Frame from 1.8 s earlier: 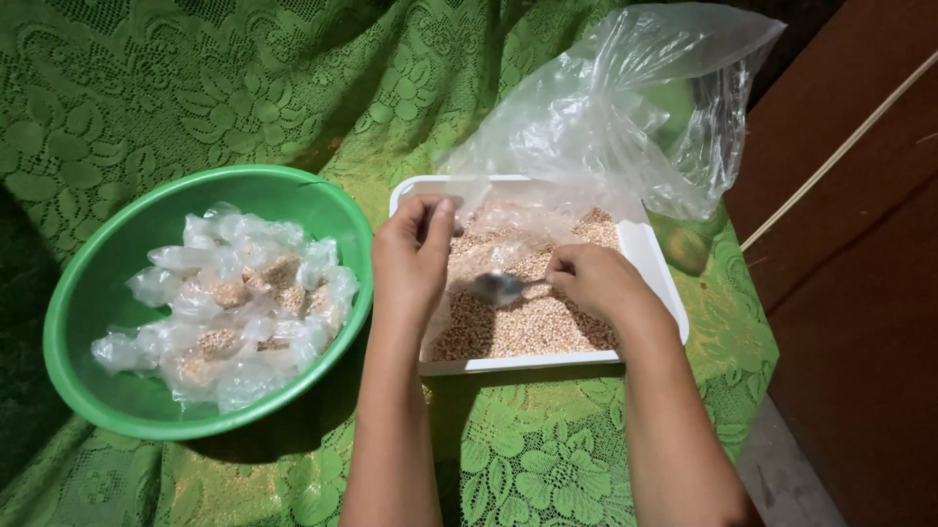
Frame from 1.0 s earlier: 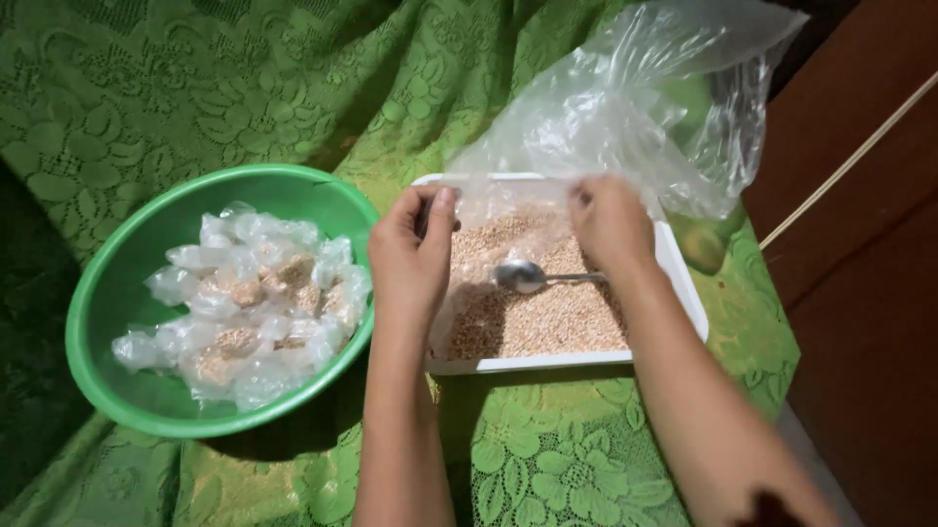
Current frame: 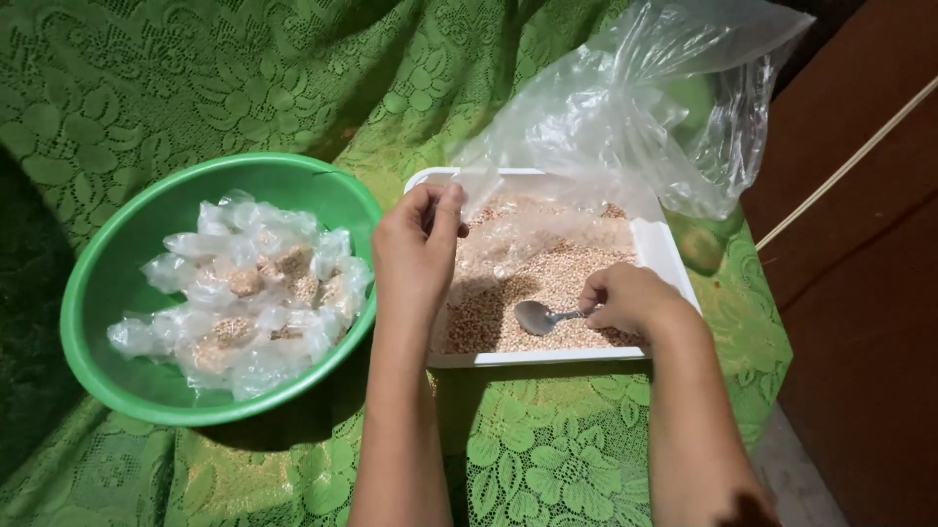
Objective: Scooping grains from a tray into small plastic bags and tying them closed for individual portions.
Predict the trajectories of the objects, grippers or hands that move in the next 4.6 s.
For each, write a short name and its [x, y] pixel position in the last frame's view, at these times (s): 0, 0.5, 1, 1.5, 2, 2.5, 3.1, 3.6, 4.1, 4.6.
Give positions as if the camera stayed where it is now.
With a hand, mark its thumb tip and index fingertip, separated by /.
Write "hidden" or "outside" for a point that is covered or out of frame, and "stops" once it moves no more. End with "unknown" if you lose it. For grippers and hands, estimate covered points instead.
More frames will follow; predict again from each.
metal spoon: [564, 315] [585, 307] [601, 194] [648, 248] [635, 272] [597, 267] [623, 236] [663, 236] [599, 262] [567, 276]
small clear plastic bag: [467, 202] [480, 230] [477, 225] [472, 226] [476, 226] [503, 241] [522, 259] [485, 257] [499, 252] [499, 255]
left hand: [456, 188]/[468, 206] [477, 201]/[484, 220] [467, 190]/[475, 239] [463, 188]/[473, 235] [467, 187]/[475, 235] [490, 201]/[493, 268] [511, 227]/[502, 291] [444, 184]/[481, 235] [483, 186]/[514, 224] [491, 199]/[515, 240]
right hand: [588, 332]/[584, 318] [620, 326]/[612, 308] [663, 206]/[657, 203] [719, 201]/[703, 209] [672, 209]/[662, 239] [644, 216]/[618, 246] [712, 174]/[673, 204] [735, 176]/[704, 206] [650, 205]/[627, 237] [615, 223]/[598, 245]

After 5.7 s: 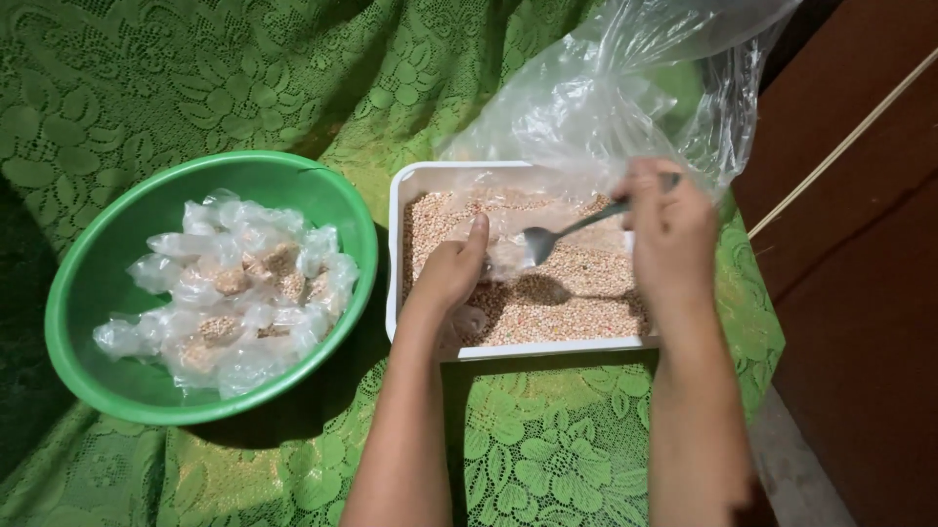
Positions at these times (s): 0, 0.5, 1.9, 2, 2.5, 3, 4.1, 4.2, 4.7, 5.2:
metal spoon: [579, 225] [584, 268] [555, 280] stops
small clear plastic bag: [501, 256] [476, 249] [556, 219] [563, 216] [596, 205] [596, 202] [517, 207] [499, 204] [546, 197] [492, 212]
left hand: [497, 222]/[491, 267] [451, 175]/[492, 229] [528, 265]/[520, 263] [548, 283]/[546, 219] [532, 241]/[542, 263] [539, 229]/[536, 253] [517, 199]/[508, 186] [506, 191]/[495, 178] [553, 211]/[544, 200] [509, 198]/[512, 215]
right hand: [650, 164]/[624, 192] [628, 210]/[610, 236] [650, 150]/[657, 150] [617, 168]/[618, 168] [719, 139]/[731, 144] [756, 131]/[766, 142] [554, 197]/[574, 165] [524, 217]/[561, 172] [566, 199]/[573, 198] [549, 207]/[551, 207]

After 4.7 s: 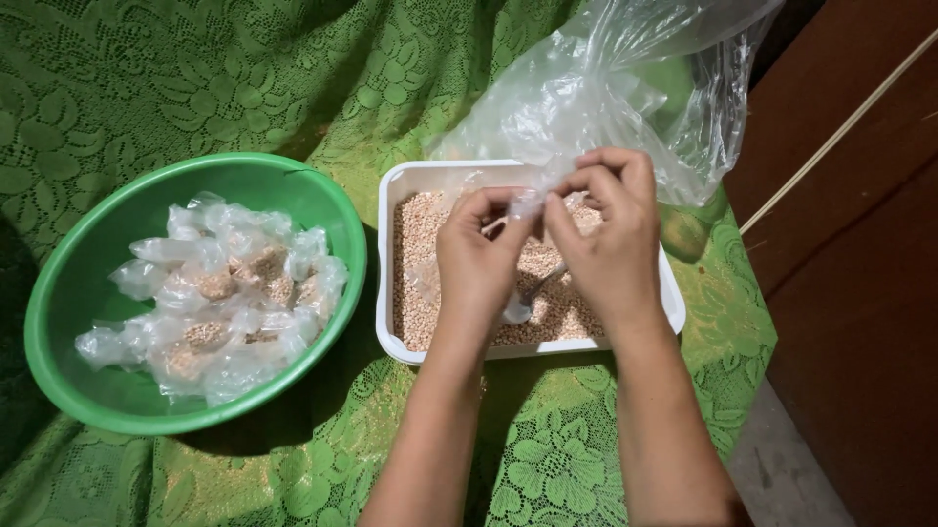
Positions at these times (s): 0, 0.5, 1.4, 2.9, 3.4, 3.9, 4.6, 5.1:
metal spoon: [544, 281] [544, 281] [544, 281] [536, 283] [578, 266] [608, 227] [626, 214] [567, 199]
small clear plastic bag: [533, 196] [479, 212] [136, 230] stops
small clear plastic bag: hidden hidden [481, 199] [353, 319] [350, 320] [351, 321] [365, 318] [365, 342]
left hand: [541, 209]/[532, 199] [495, 197]/[499, 215] [465, 192]/[469, 183] [466, 191]/[462, 204] [456, 191]/[463, 215] [453, 181]/[469, 243] [482, 214]/[483, 286] [460, 197]/[496, 258]
right hand: [554, 197]/[561, 197] [538, 206]/[539, 206] [536, 241]/[516, 219] [537, 263]/[552, 242] [595, 216]/[596, 243] [581, 214]/[570, 250] [689, 172]/[651, 194] [617, 166]/[588, 189]

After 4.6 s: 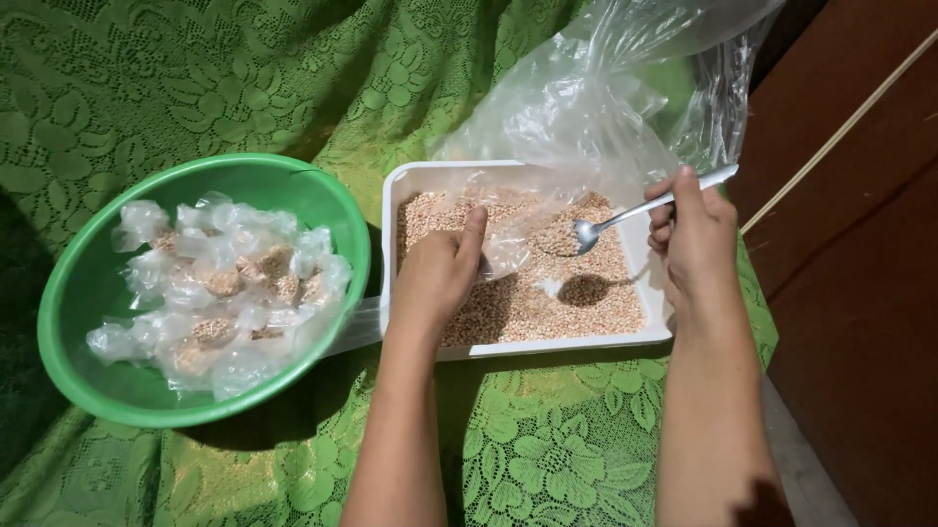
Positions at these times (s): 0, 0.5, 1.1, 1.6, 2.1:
metal spoon: [627, 214] [568, 198] [562, 231] [546, 254] [560, 250]
small clear plastic bag: [369, 316] [369, 340] stops
left hand: [484, 214]/[485, 285] [463, 197]/[498, 257] [442, 184]/[493, 243] [442, 185]/[493, 246] [453, 193]/[498, 251]
right hand: [690, 173]/[652, 195] [617, 166]/[589, 189] [573, 190]/[563, 230] [579, 211]/[560, 234] [585, 212]/[568, 229]

